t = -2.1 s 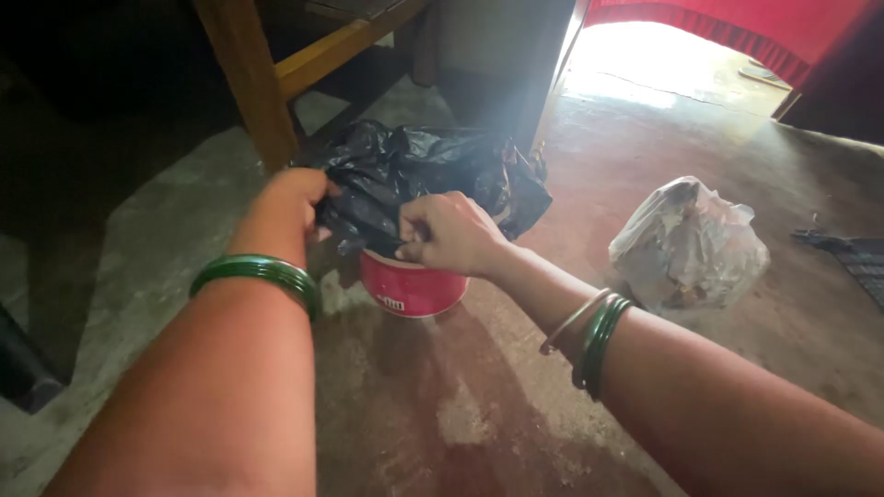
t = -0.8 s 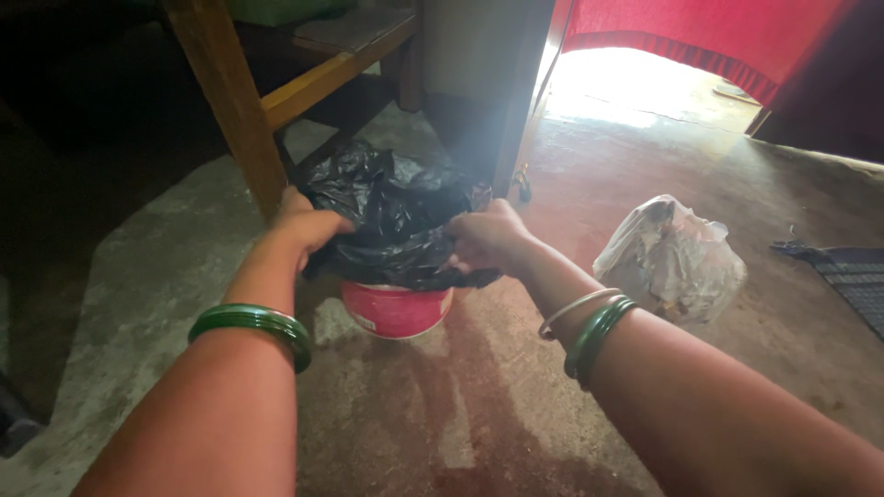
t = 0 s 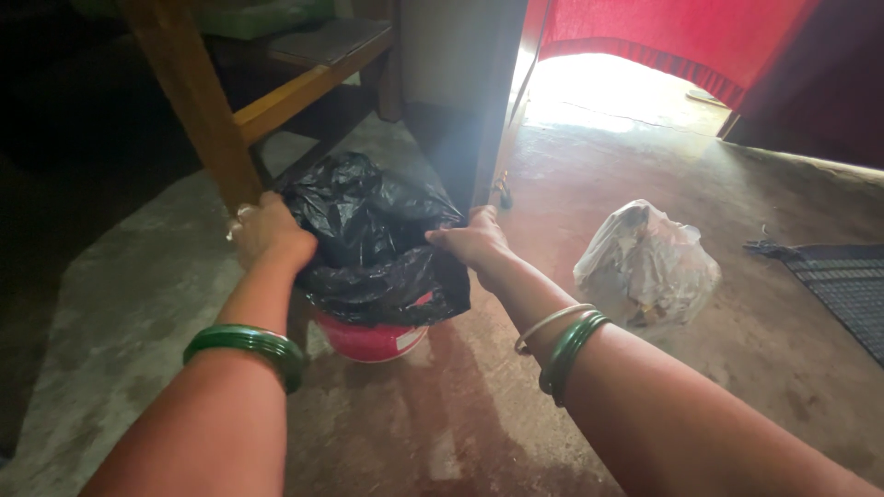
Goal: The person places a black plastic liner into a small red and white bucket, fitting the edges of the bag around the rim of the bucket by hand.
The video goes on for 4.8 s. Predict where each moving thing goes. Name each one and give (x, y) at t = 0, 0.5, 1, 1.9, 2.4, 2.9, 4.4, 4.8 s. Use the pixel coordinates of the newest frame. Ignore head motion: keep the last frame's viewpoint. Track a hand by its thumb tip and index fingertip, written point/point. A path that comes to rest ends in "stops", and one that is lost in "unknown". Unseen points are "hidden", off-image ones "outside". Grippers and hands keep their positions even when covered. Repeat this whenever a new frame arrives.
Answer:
black plastic bag: (373, 242) (380, 250) (380, 255) (371, 267) (373, 270) (379, 271) (367, 268) (378, 271)
red and white bucket: (373, 329) (377, 336) (379, 331) (388, 352) (376, 338) (375, 342) (360, 361) (360, 361)
left hand: (303, 241)/(271, 201) (293, 267)/(282, 261) (326, 250)/(289, 201) (287, 256)/(281, 213) (279, 209)/(295, 227) (284, 205)/(296, 212) (274, 296)/(277, 296) (263, 282)/(223, 278)
right hand: (429, 233)/(475, 217) (478, 235)/(472, 241) (416, 243)/(435, 220) (469, 244)/(467, 248) (428, 192)/(441, 217) (460, 183)/(457, 185) (435, 253)/(430, 249) (471, 289)/(471, 280)

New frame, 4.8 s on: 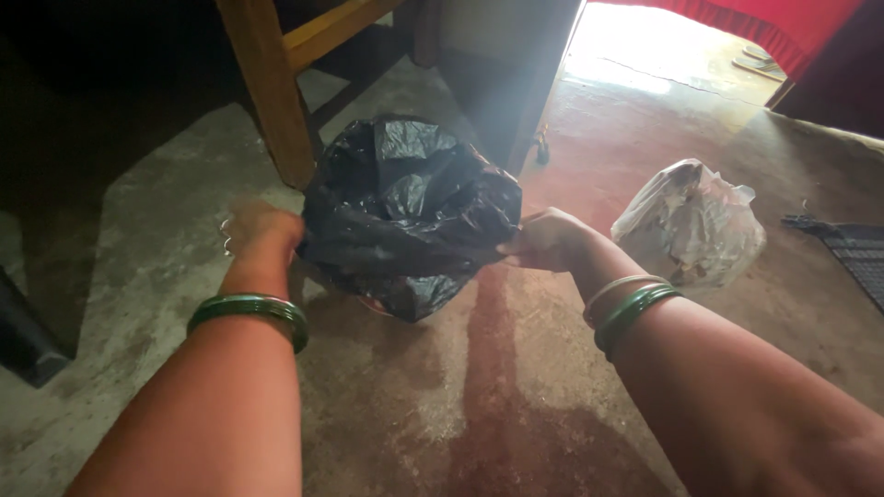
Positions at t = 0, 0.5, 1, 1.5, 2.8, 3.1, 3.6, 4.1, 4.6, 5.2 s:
black plastic bag: (409, 218) (398, 227) (397, 245) (444, 249) (492, 247) (488, 239) (485, 243) (476, 249) (414, 239) (318, 225)
red and white bucket: (403, 297) (403, 297) (402, 303) (437, 298) (511, 272) (512, 263) (505, 265) (495, 264) (372, 300) (186, 370)
left hand: (294, 221)/(254, 213) (351, 200)/(326, 180) (337, 198)/(329, 164) (382, 202)/(403, 156) (438, 163)/(423, 182) (450, 195)/(446, 182) (438, 200)/(432, 135) (453, 172)/(456, 160) (334, 169)/(308, 174) (231, 222)/(242, 233)
right hand: (502, 243)/(500, 235) (435, 186)/(428, 177) (423, 282)/(411, 283) (419, 287)/(382, 222) (444, 306)/(434, 296) (445, 272)/(441, 270) (407, 274)/(404, 260) (422, 300)/(418, 286) (369, 210)/(375, 206) (308, 297)/(252, 283)

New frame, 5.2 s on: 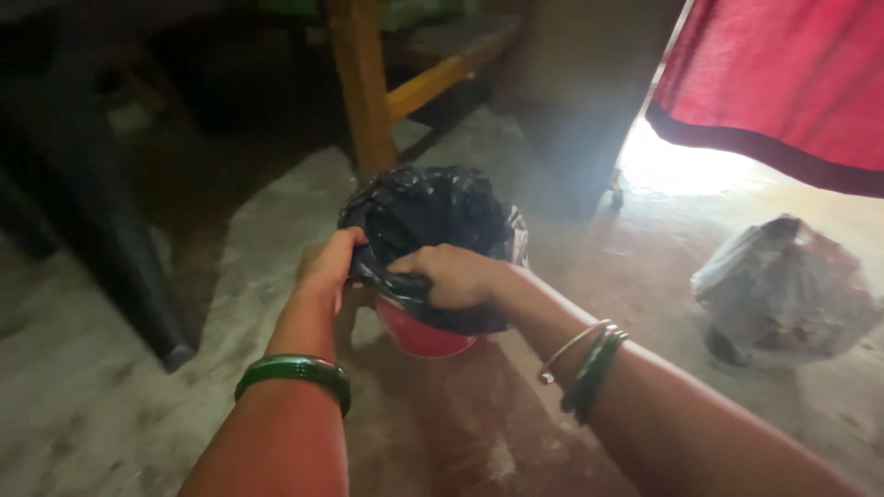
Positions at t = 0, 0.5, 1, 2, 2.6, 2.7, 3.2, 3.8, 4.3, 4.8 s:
black plastic bag: (434, 237) (365, 268) (364, 261) (352, 282) (343, 279) (340, 278) (343, 271) (332, 212) (355, 189) (356, 174)
red and white bucket: (428, 318) (349, 393) stops
left hand: (362, 232)/(365, 242) (304, 285)/(300, 284) (269, 300)/(268, 294) (217, 328)/(211, 317) (255, 294)/(238, 300) (234, 292)/(231, 296) (234, 233)/(217, 248) (270, 148)/(263, 138) (345, 161)/(331, 104) (319, 81)/(310, 46)
right hand: (428, 298)/(383, 283) (407, 301)/(368, 307) (322, 327)/(291, 281) (263, 300)/(266, 294) (293, 371)/(295, 321) (285, 350)/(285, 318) (264, 297)/(285, 280) (284, 63)/(299, 100) (410, 71)/(404, 63) (372, 146)/(363, 117)

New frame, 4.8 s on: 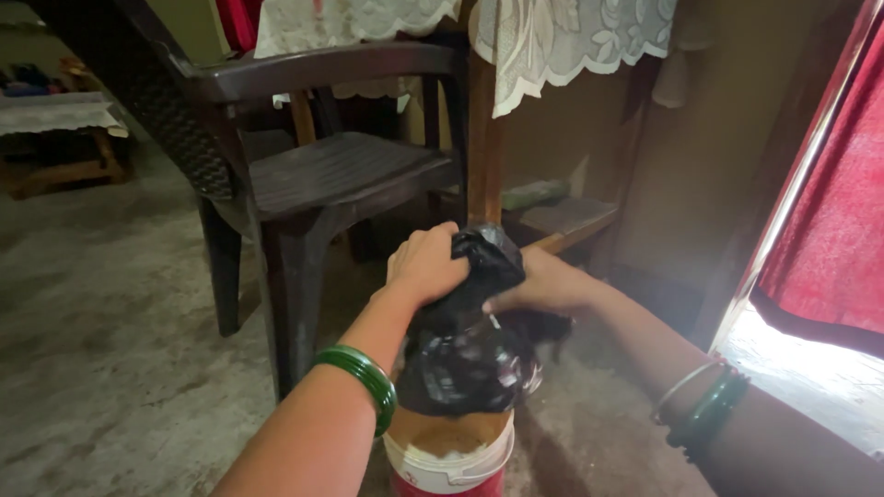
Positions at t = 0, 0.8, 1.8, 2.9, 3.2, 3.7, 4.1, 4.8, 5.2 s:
black plastic bag: (472, 329) (469, 299) (487, 314) (496, 313) (470, 305) (479, 286) (473, 264) (445, 324) (472, 330)
left hand: (461, 264)/(459, 242) (480, 280)/(466, 241) (443, 293)/(455, 281) (437, 281)/(425, 268) (382, 259)/(371, 255) (408, 256)/(435, 278) (467, 285)/(454, 284) (331, 297)/(334, 305) (405, 306)/(387, 304)
right hand: (489, 312)/(485, 289) (509, 255)/(512, 254) (528, 291)/(539, 268) (562, 303)/(580, 290) (530, 303)/(532, 299) (542, 263)/(531, 263) (520, 247)/(493, 256) (555, 303)/(556, 288) (536, 270)/(556, 255)

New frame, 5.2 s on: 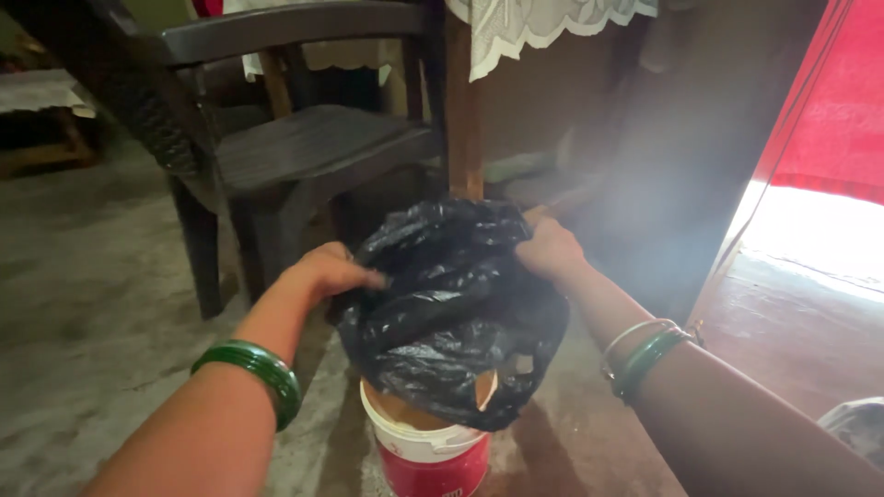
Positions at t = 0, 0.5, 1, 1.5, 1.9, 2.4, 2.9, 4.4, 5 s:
black plastic bag: (450, 306) (446, 295) (465, 311) (463, 313) (464, 297) (468, 300) (467, 324) (454, 319) (476, 322)
left hand: (381, 284)/(364, 283) (374, 246)/(358, 233) (381, 287)/(383, 227) (387, 278)/(416, 256) (383, 226)/(368, 208) (400, 226)/(417, 244) (415, 268)/(403, 242) (412, 212)/(447, 239) (410, 254)/(415, 281)
right hand: (513, 246)/(534, 230) (493, 277)/(516, 230) (564, 258)/(566, 241) (525, 269)/(523, 224) (554, 257)/(567, 249) (524, 258)/(537, 223) (511, 228)/(515, 220) (460, 283)/(456, 221) (510, 261)/(506, 254)

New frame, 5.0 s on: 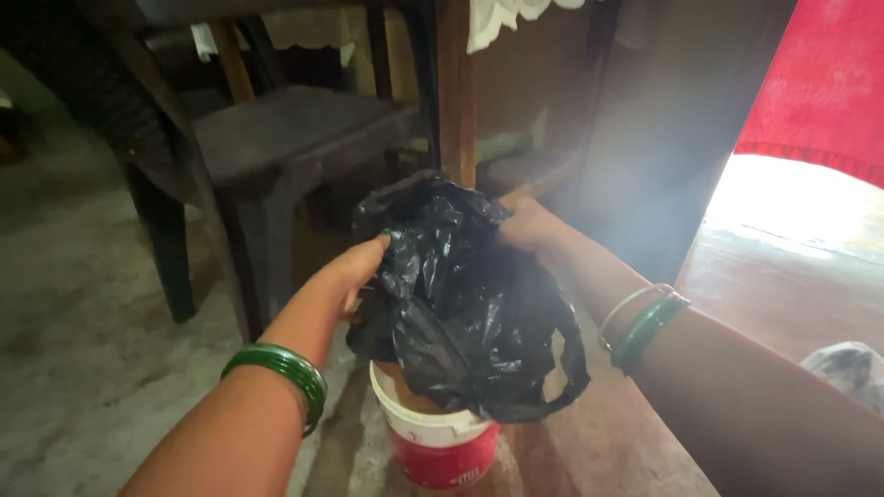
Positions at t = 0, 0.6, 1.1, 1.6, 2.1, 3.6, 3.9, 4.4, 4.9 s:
black plastic bag: (463, 301) (475, 374) (454, 369) (447, 372) (467, 375) (467, 368) (466, 371) (509, 418) (515, 407)
red and white bucket: (437, 425) (437, 425) (437, 425) (437, 425) (437, 425) (437, 425) (437, 425) (515, 385) (527, 383)
left hand: (393, 236)/(398, 264) (435, 341)/(445, 336) (418, 332)/(418, 315) (386, 342)/(389, 343) (403, 293)/(424, 270) (401, 336)/(416, 309) (405, 347)/(419, 310) (474, 353)/(522, 313) (472, 349)/(518, 300)
right hand: (494, 239)/(489, 232) (469, 350)/(465, 343) (482, 354)/(482, 340) (484, 398)/(476, 389) (476, 339)/(490, 321) (460, 421)/(449, 403) (461, 421)/(456, 406) (493, 441)/(496, 432) (505, 377)/(512, 370)

